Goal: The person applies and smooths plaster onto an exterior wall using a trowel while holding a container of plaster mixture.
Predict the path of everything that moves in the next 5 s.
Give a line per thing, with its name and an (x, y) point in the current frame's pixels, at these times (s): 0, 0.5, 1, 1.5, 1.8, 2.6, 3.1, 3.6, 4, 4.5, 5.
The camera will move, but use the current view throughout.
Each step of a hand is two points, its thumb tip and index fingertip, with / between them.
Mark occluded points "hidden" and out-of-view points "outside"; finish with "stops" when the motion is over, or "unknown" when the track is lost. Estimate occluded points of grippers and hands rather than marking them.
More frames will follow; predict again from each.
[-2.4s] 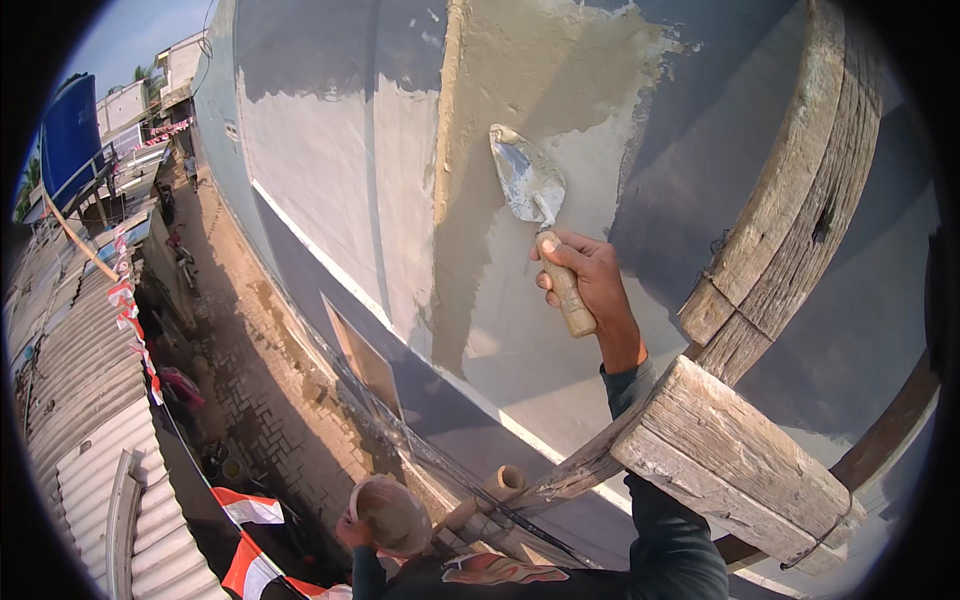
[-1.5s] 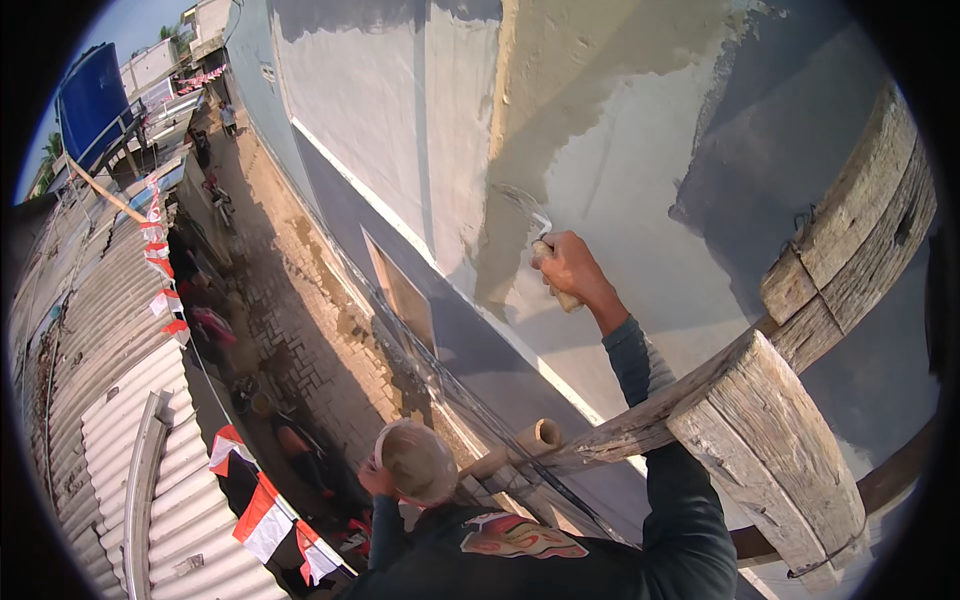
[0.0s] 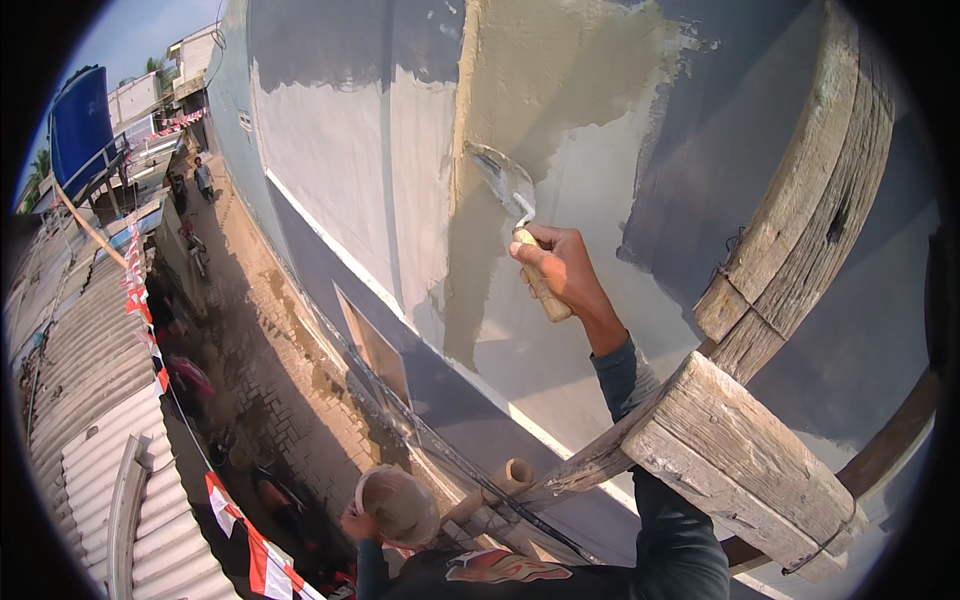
pointed metal trowel with wooden handle: (522, 211) (676, 99) (704, 129) (704, 136) (573, 153) (605, 121) (516, 248) (656, 120) (529, 242) (604, 212) (509, 347)
right hand: (523, 237)/(520, 243) (665, 130)/(648, 133) (681, 162)/(667, 154) (683, 173)/(671, 153) (595, 185)/(573, 177) (627, 151)/(602, 142) (517, 272)/(516, 277) (637, 162)/(625, 155) (517, 284)/(522, 286) (579, 263)/(584, 243) (506, 371)/(510, 366)

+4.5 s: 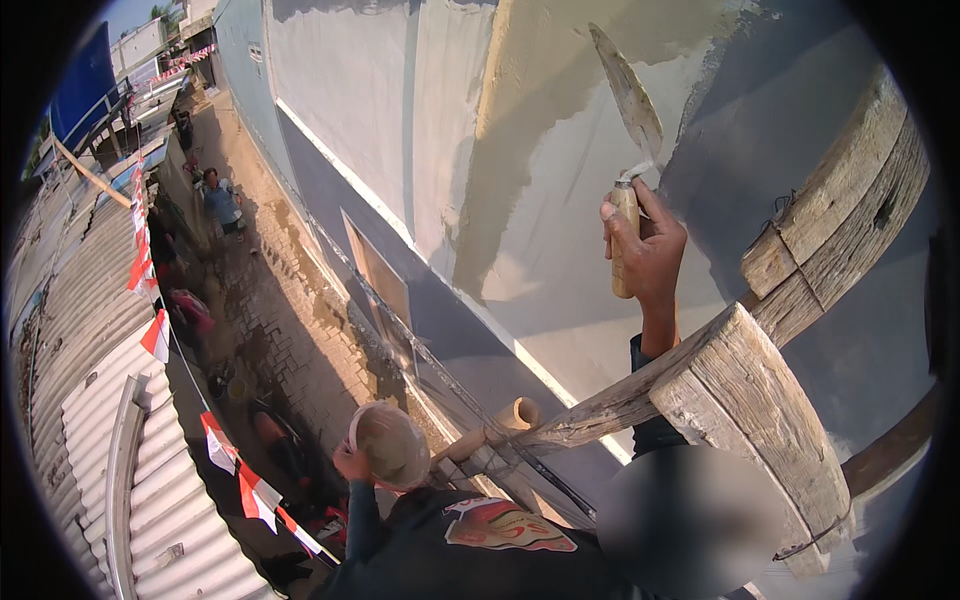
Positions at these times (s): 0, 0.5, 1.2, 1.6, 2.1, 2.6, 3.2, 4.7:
pointed metal trowel with wooden handle: (645, 154) (526, 283) (495, 274) (497, 266) (522, 229) (604, 169) (566, 188) (463, 388)
small pink plaster bucket: (390, 447) (387, 437) (380, 456) (382, 454) (390, 451) (388, 452) (395, 448) (417, 396)
left hand: (359, 443)/(355, 430) (358, 442)/(352, 423) (351, 460)/(345, 442) (353, 461)/(349, 440) (361, 456)/(356, 435) (355, 455)/(352, 436) (364, 445)/(361, 429) (392, 406)/(383, 380)
right hand: (615, 201)/(621, 183) (520, 308)/(525, 302) (491, 300)/(498, 298) (494, 290)/(502, 289) (511, 260)/(523, 262) (580, 213)/(578, 206) (575, 217)/(565, 216) (475, 399)/(468, 387)

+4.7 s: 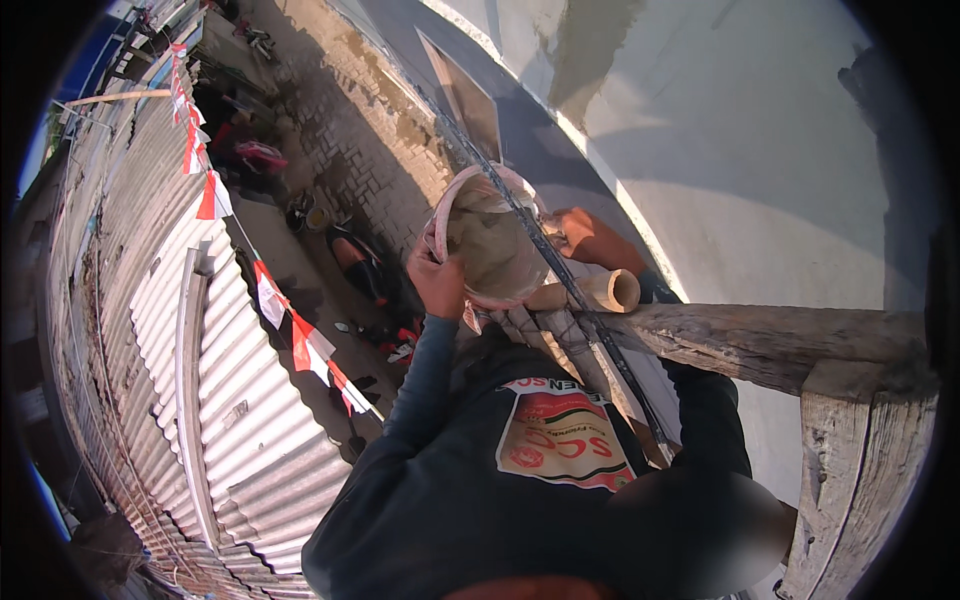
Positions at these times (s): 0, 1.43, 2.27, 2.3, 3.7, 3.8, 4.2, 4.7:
pointed metal trowel with wooden handle: (546, 229) (686, 54) outside hidden hidden hidden hidden (641, 67)
small pink plaster bucket: (489, 237) (473, 247) (465, 252) (466, 253) (469, 248) (465, 250) stops
left hand: (458, 249)/(449, 217) (438, 255)/(430, 223) (432, 253)/(428, 226) (432, 253)/(428, 226) (429, 252)/(427, 229) stops
right hand: (559, 245)/(552, 228) (676, 87)/(669, 83) outside outside unknown

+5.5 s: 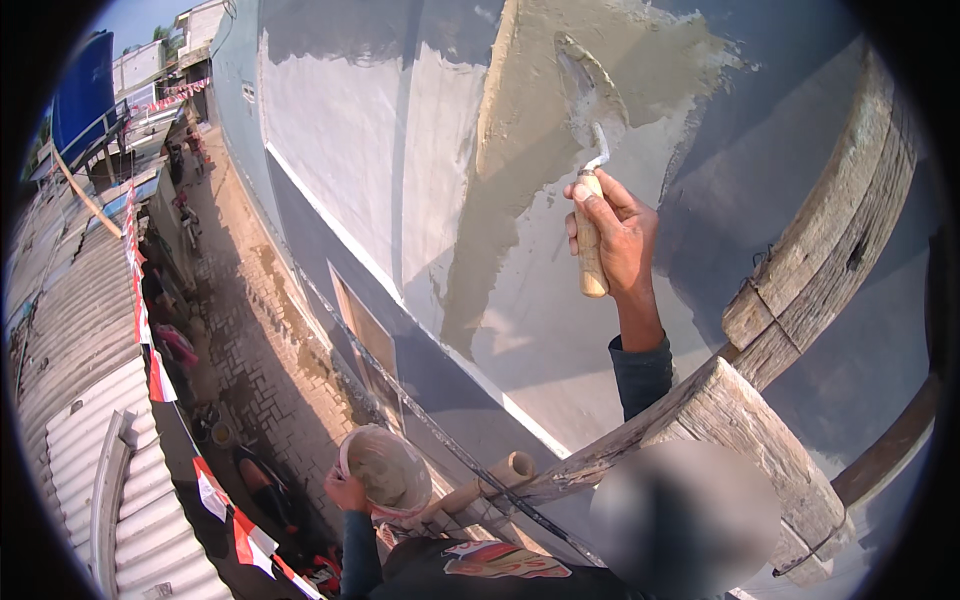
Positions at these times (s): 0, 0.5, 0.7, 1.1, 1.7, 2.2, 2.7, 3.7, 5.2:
pointed metal trowel with wooden handle: (598, 141) (614, 115) (544, 206) (501, 318) (593, 157) (558, 167) (609, 150) (601, 209) (475, 328)
small pink plaster bucket: (386, 472) (383, 477) (384, 479) (379, 480) (378, 481) (379, 481) (377, 479) (372, 481) (375, 498)
left hand: (354, 471)/(351, 454) (349, 480)/(348, 464) (349, 482)/(345, 462) (351, 480)/(344, 465) (346, 484)/(341, 463) (339, 482)/(337, 462) (339, 481)/(339, 466) (336, 484)/(333, 467) (344, 515)/(334, 491)
right hand: (584, 185)/(580, 170) (611, 148)/(595, 151) (552, 226)/(540, 230) (494, 338)/(495, 343) (575, 205)/(574, 202) (544, 209)/(543, 215) (591, 202)/(585, 185) (573, 261)/(582, 234) (463, 349)/(464, 351)

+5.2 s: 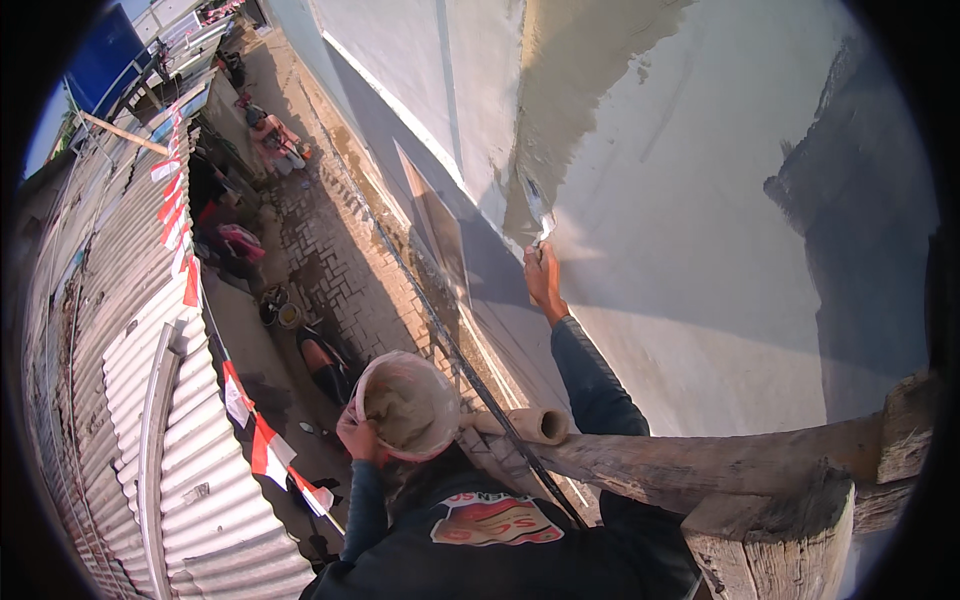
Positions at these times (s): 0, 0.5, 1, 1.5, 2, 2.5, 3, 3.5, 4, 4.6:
pointed metal trowel with wooden handle: (543, 223) (557, 251) (585, 206) (550, 245) (598, 172) (551, 231) (618, 143) (577, 333) (612, 401) (649, 599)
small pink plaster bucket: (406, 406) (408, 411) (406, 410) (403, 410) (403, 405) (402, 408) (402, 402) (409, 397) (414, 391) (412, 372)
left hand: (371, 423)/(365, 397) (376, 421)/(371, 397) (374, 422)/(366, 394) (372, 423)/(363, 396) (371, 418)/(365, 394) (368, 417)/(361, 395) (371, 407)/(364, 388) (378, 400)/(373, 380) (382, 392)/(380, 373) (384, 370)/(384, 355)
right hand: (526, 247)/(529, 249) (546, 274)/(555, 269) (564, 238)/(575, 235) (540, 267)/(548, 267) (568, 214)/(577, 226) (541, 254)/(551, 257) (584, 195)/(589, 205) (580, 375)/(593, 370) (636, 431)/(643, 410) outside

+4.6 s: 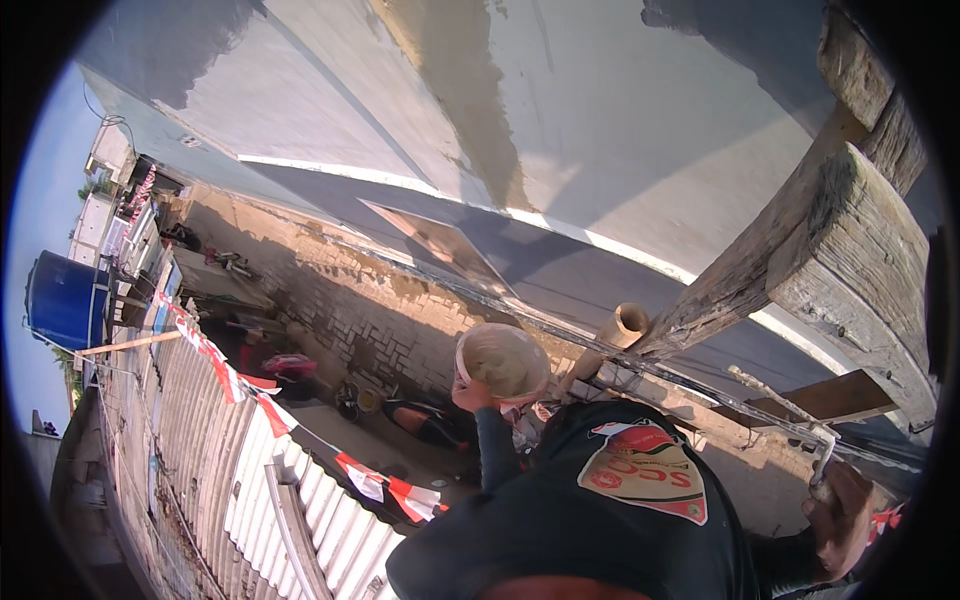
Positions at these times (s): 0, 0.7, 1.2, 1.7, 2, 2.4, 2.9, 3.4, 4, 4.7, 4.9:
pointed metal trowel with wooden handle: (810, 427) (461, 139) (466, 133) (447, 179) (464, 148) (474, 169) (481, 205) (484, 180) (451, 177) (443, 30) (460, 35)
small pink plaster bucket: (501, 364) (513, 374) (503, 408) (508, 406) (512, 402) (511, 406) (508, 409) (510, 402) (509, 405) (516, 396) (520, 394)
left hand: (477, 377)/(469, 365) (489, 388)/(478, 377) (486, 426)/(470, 415) (489, 426)/(476, 414) (493, 421)/(480, 409) (491, 424)/(479, 414) (487, 426)/(478, 415) (491, 423)/(477, 410) (491, 423)/(478, 411) (493, 413)/(483, 403) (498, 411)/(488, 401)
right hand: (807, 505)/(829, 466) (443, 180)/(447, 177) (450, 160)/(452, 154) (451, 204)/(451, 201) (469, 175)/(468, 179) (479, 189)/(478, 196) (489, 218)/(488, 229) (482, 205)/(484, 210) (459, 192)/(461, 195) (434, 68)/(448, 84) (458, 67)/(475, 85)

